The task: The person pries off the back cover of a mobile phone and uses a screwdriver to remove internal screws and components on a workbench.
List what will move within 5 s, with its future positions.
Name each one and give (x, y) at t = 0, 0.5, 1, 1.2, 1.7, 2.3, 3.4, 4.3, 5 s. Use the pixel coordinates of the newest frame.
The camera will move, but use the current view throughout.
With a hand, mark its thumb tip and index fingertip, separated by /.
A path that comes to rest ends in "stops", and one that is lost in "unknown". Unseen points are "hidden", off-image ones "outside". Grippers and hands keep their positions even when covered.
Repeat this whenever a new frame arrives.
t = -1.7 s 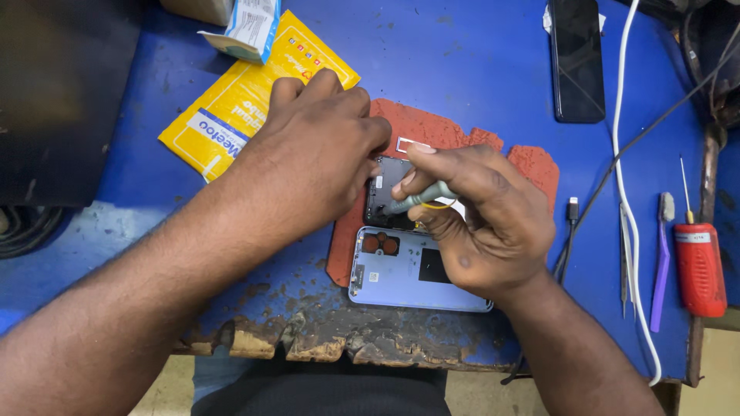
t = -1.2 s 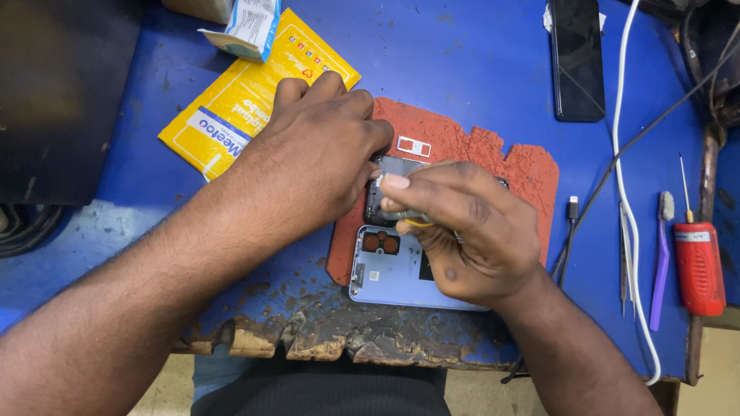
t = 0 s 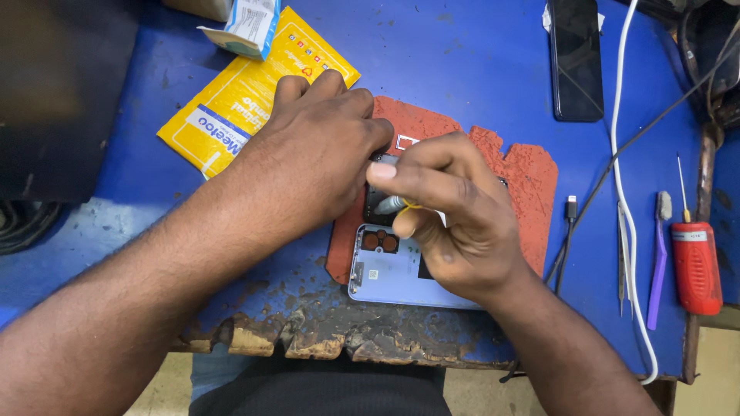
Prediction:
grey precision screwdriver with yellow band: (393, 203) (383, 210) (384, 213) (393, 216) (467, 179) (584, 145) (450, 147) (435, 146) (470, 143)
left hand: (370, 166)/(374, 151) (374, 175)/(371, 156) (370, 168)/(371, 154) (369, 167)/(372, 153) (384, 201)/(396, 178) (426, 258)/(425, 237) (384, 121)/(388, 119) (383, 160)/(383, 151) (396, 177)/(394, 156)
right hand: (394, 207)/(385, 176) (386, 224)/(376, 178) (382, 222)/(374, 183) (389, 215)/(381, 181) (456, 187)/(497, 127) (563, 140)/(690, 70) (432, 154)/(464, 93) (431, 144)/(442, 93) (460, 141)/(518, 81)

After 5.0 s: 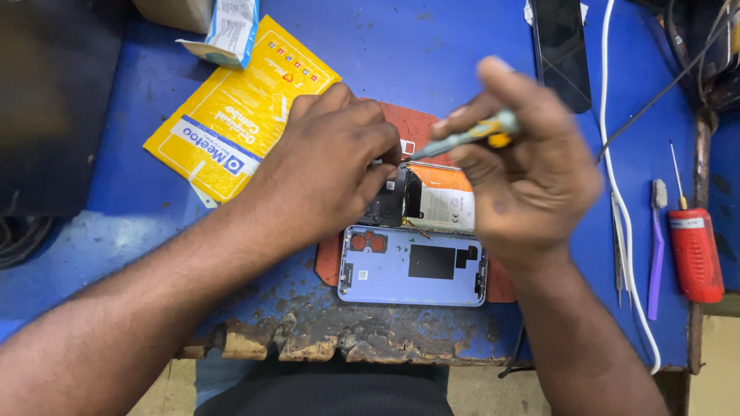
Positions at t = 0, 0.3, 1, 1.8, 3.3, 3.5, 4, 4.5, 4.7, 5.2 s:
grey precision screwdriver with yellow band: (460, 139) (568, 98) (475, 153) hidden (443, 140) (469, 120) (641, 74) (540, 148) (531, 152) (513, 162)
black motherboard cover plate: (388, 198) (388, 198) (388, 198) (381, 210) (318, 126) (313, 124) (306, 108) stops
left hand: (390, 176)/(389, 155) (413, 235)/(410, 212) (373, 208)/(418, 196) (382, 195)/(414, 195) (280, 120)/(301, 107) (281, 113)/(314, 95) (429, 181)/(436, 176) (416, 201)/(426, 185) (414, 202)/(424, 183) (407, 204)/(428, 181)
right hand: (451, 138)/(504, 77) (551, 103)/(649, 45) (466, 137)/(473, 82) (433, 158)/(425, 131) (434, 147)/(425, 120) (456, 124)/(449, 100) (675, 50)/(711, 26) (530, 144)/(574, 115) (517, 151)/(552, 128) (503, 163)/(533, 133)

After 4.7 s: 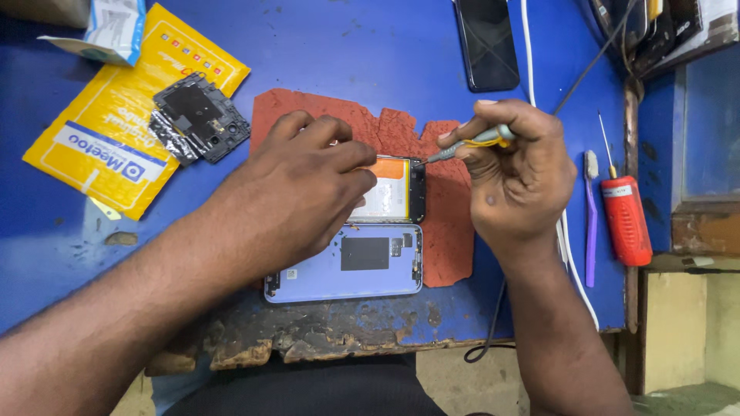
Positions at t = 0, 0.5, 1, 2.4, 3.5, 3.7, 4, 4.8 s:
grey precision screwdriver with yellow band: (467, 146) (448, 158) (442, 141) (450, 140) (463, 118) (458, 120) (451, 129) (454, 137)
left hand: (353, 206)/(363, 185) (347, 209)/(368, 183) (339, 204)/(368, 182) (373, 151)/(388, 146) (370, 231)/(370, 222) (358, 265)/(360, 256) (372, 249)/(359, 234) (363, 189)/(365, 183)
right hand: (454, 144)/(485, 118) (439, 159)/(465, 126) (450, 134)/(443, 106) (443, 144)/(454, 89) (449, 118)/(492, 63) (438, 120)/(473, 66) (428, 134)/(455, 83) (461, 130)/(457, 95)

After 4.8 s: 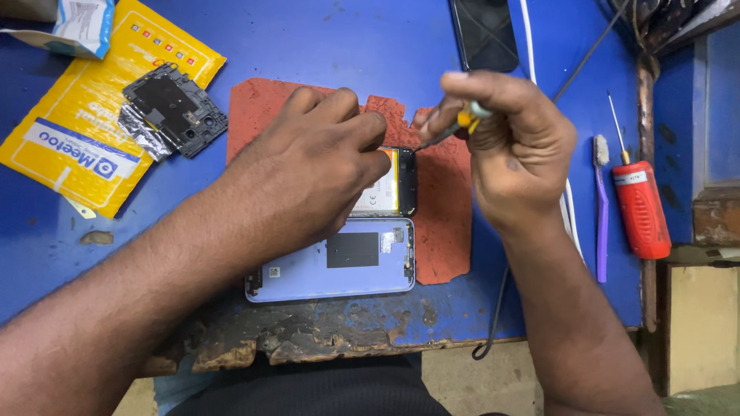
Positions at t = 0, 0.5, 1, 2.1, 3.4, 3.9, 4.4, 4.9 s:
grey precision screwdriver with yellow band: (453, 126) (451, 119) (448, 125) (440, 153) (438, 155) (438, 155) (434, 168) (435, 169)
left hand: (359, 181)/(362, 175) (362, 183)/(366, 172) (360, 183)/(366, 172) (376, 248)/(362, 225) (361, 193)/(369, 184) stops
right hand: (460, 119)/(457, 82) (455, 125)/(457, 76) (428, 135)/(455, 73) (421, 159)/(442, 111) (435, 161)/(434, 119) (438, 152)/(433, 120) (440, 163)/(432, 128) (431, 165)/(429, 126)

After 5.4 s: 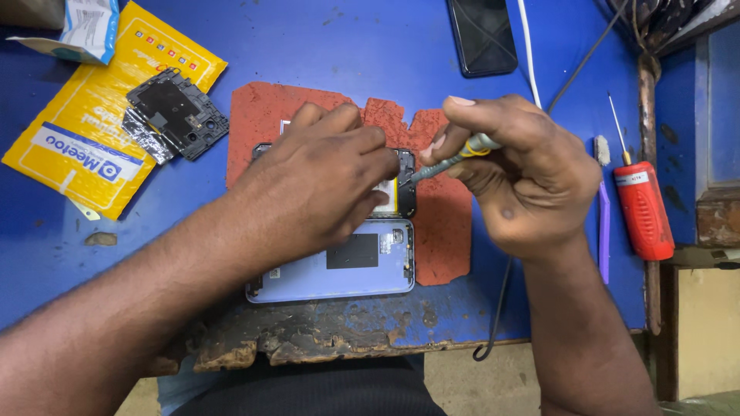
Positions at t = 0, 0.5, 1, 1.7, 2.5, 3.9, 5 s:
grey precision screwdriver with yellow band: (449, 162) (450, 137) (446, 139) (442, 145) (436, 137) (458, 142) (448, 163)
left hand: (375, 198)/(385, 174) (392, 179)/(393, 165) (399, 174)/(395, 157) (359, 251)/(354, 231) (372, 190)/(389, 169) (379, 225)/(367, 214) (364, 191)/(364, 185)
right hand: (440, 157)/(453, 105) (442, 136)/(448, 88) (428, 143)/(437, 97) (439, 136)/(436, 100) (439, 141)/(424, 101) (444, 139)/(461, 85) (436, 158)/(424, 136)

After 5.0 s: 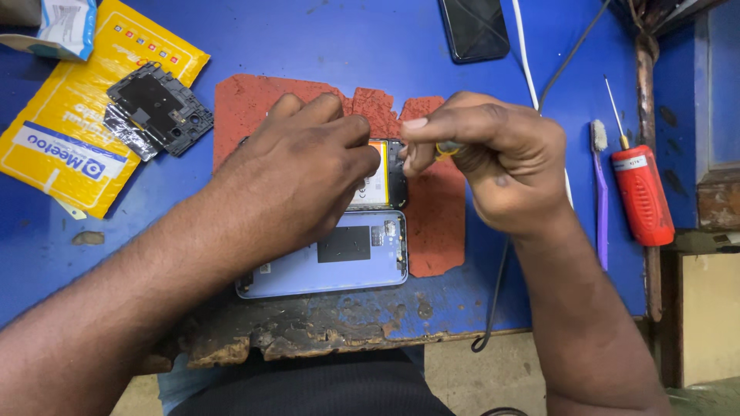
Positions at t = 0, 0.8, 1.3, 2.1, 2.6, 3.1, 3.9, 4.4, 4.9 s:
grey precision screwdriver with yellow band: (439, 151) (429, 153) (432, 158) (456, 154) (426, 171) (412, 195) (416, 194) (411, 196) (410, 201)
left hand: (355, 184)/(356, 178) (357, 182)/(355, 179) (358, 182)/(355, 178) (378, 224)/(373, 203) (362, 242)/(354, 227) (349, 201)/(357, 189) (348, 202)/(354, 191) (350, 199)/(355, 189) (356, 199)/(357, 190)
right hand: (427, 147)/(413, 124) (430, 150)/(418, 126) (423, 154)/(415, 123) (439, 157)/(456, 100) (410, 172)/(408, 130) (422, 186)/(400, 184) (440, 196)/(406, 192) (420, 198)/(405, 192) (415, 207)/(403, 195)

